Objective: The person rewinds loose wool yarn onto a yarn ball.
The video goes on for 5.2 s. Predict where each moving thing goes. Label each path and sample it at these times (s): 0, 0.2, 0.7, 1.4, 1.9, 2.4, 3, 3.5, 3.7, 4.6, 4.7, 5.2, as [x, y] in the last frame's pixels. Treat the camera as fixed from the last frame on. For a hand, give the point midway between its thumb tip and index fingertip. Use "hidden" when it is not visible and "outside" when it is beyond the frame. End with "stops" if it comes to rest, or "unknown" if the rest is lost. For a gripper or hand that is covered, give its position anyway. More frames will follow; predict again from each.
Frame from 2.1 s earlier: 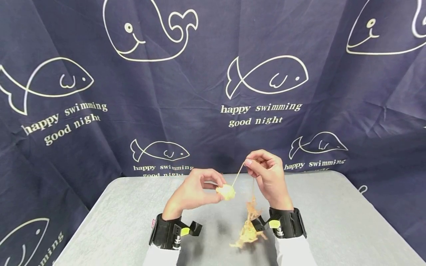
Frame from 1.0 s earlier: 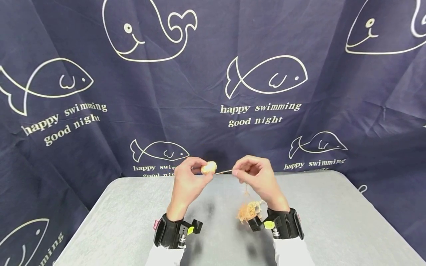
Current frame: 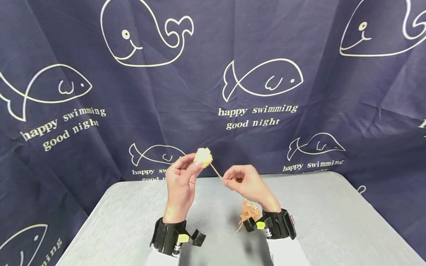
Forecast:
small yellow yarn ball: [204, 157] [199, 155] [223, 193] [210, 160] [213, 177] [221, 197] [201, 155] [218, 184] [222, 204] [210, 162] [214, 170] [221, 201]
tangle of loose yellow-orange yarn: [250, 212] [249, 214] [246, 204] [242, 209] [238, 217] [245, 215] [239, 213] [244, 216] [246, 213] [236, 218] [238, 218] [242, 215]
left hand: [197, 161] [194, 158] [218, 193] [202, 163] [210, 179] [215, 198] [196, 158] [214, 187] [215, 203] [206, 167] [210, 173] [214, 199]
right hand: [222, 183] [219, 191] [239, 164] [220, 187] [230, 170] [238, 161] [219, 190] [241, 163] [244, 159] [221, 182] [227, 174] [235, 164]

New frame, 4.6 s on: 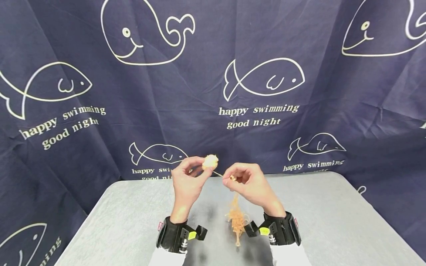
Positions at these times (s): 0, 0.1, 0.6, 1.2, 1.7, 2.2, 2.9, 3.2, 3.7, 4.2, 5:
small yellow yarn ball: [211, 162] [214, 170] [222, 201] [209, 158] [221, 193] [215, 175] [215, 167] [225, 197] [212, 162] [209, 162] [215, 190]
tangle of loose yellow-orange yarn: [237, 219] [239, 218] [243, 215] [236, 220] [242, 218] [240, 217] [238, 220] [245, 207] [237, 207] [234, 214] [239, 213]
left hand: [207, 166] [210, 172] [215, 200] [204, 161] [216, 194] [208, 178] [211, 171] [219, 198] [204, 166] [206, 167] [209, 191]
right hand: [222, 182] [228, 174] [236, 164] [216, 185] [238, 163] [228, 170] [225, 171] [241, 160] [224, 175] [220, 177] [229, 167]

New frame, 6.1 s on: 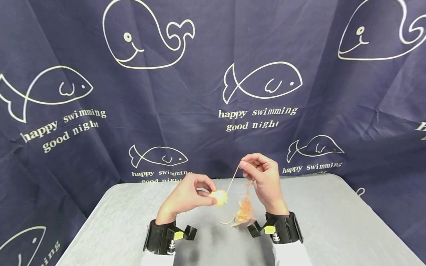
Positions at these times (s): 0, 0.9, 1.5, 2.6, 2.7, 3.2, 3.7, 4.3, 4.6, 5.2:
small yellow yarn ball: [220, 197] [205, 160] [204, 161] [160, 154] [158, 154] [192, 159] [211, 167] [202, 160] [183, 153] [186, 156]
tangle of loose yellow-orange yarn: [244, 213] [235, 214] [235, 215] [258, 216] [259, 216] [254, 214] stops
left hand: [213, 198] [196, 164] [198, 157] [155, 153] [153, 153] [187, 160] [205, 169] [195, 161] [176, 156] [179, 153]
right hand: [239, 164] [216, 180] [216, 180] [271, 194] [274, 196] [252, 193] [222, 179] [219, 181] [234, 180] [242, 174]

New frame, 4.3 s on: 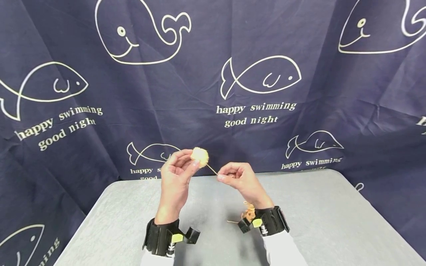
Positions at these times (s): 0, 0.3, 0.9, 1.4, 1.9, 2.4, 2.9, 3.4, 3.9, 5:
small yellow yarn ball: [200, 157] [180, 150] [183, 153] [192, 162] [172, 154] [153, 155] [168, 159] [201, 164] [207, 163] [185, 150]
left hand: [193, 158] [174, 153] [176, 150] [189, 157] [171, 154] [150, 153] [166, 158] [200, 164] [206, 162] [181, 150]
right hand: [217, 178] [233, 177] [241, 171] [247, 162] [253, 169] [269, 178] [263, 189] [227, 178] [212, 175] [219, 180]

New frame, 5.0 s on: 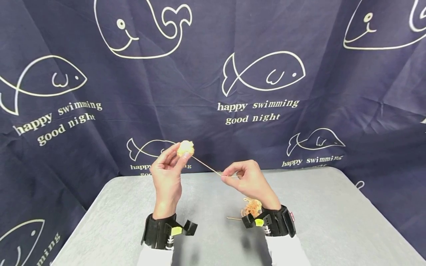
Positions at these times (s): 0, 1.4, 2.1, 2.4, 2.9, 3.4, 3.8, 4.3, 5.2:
small yellow yarn ball: [186, 149] [201, 163] [221, 198] [229, 207] [218, 165] [203, 154] [204, 154] [220, 183] [206, 152]
left hand: [182, 150] [199, 164] [217, 201] [223, 209] [212, 169] [200, 158] [200, 157] [217, 185] [202, 157]
right hand: [220, 180] [236, 180] [256, 158] [253, 155] [231, 172] [221, 187] [221, 189] [232, 175] [221, 184]

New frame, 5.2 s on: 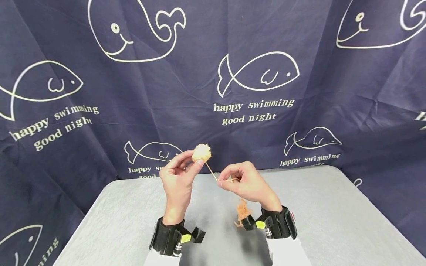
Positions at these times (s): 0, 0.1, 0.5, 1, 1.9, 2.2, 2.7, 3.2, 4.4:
small yellow yarn ball: [202, 153] [203, 155] [216, 188] [228, 190] [221, 193] [231, 195] [199, 155] [219, 192] [208, 170]
tangle of loose yellow-orange yarn: [244, 212] [242, 214] [249, 209] [239, 204] [251, 208] [246, 197] [234, 215] [248, 212] [234, 207]
left hand: [198, 158] [199, 160] [211, 190] [220, 193] [216, 194] [222, 197] [194, 161] [213, 194] [202, 173]
right hand: [218, 185] [218, 187] [234, 171] [227, 167] [235, 170] [230, 168] [214, 194] [236, 168] [219, 177]

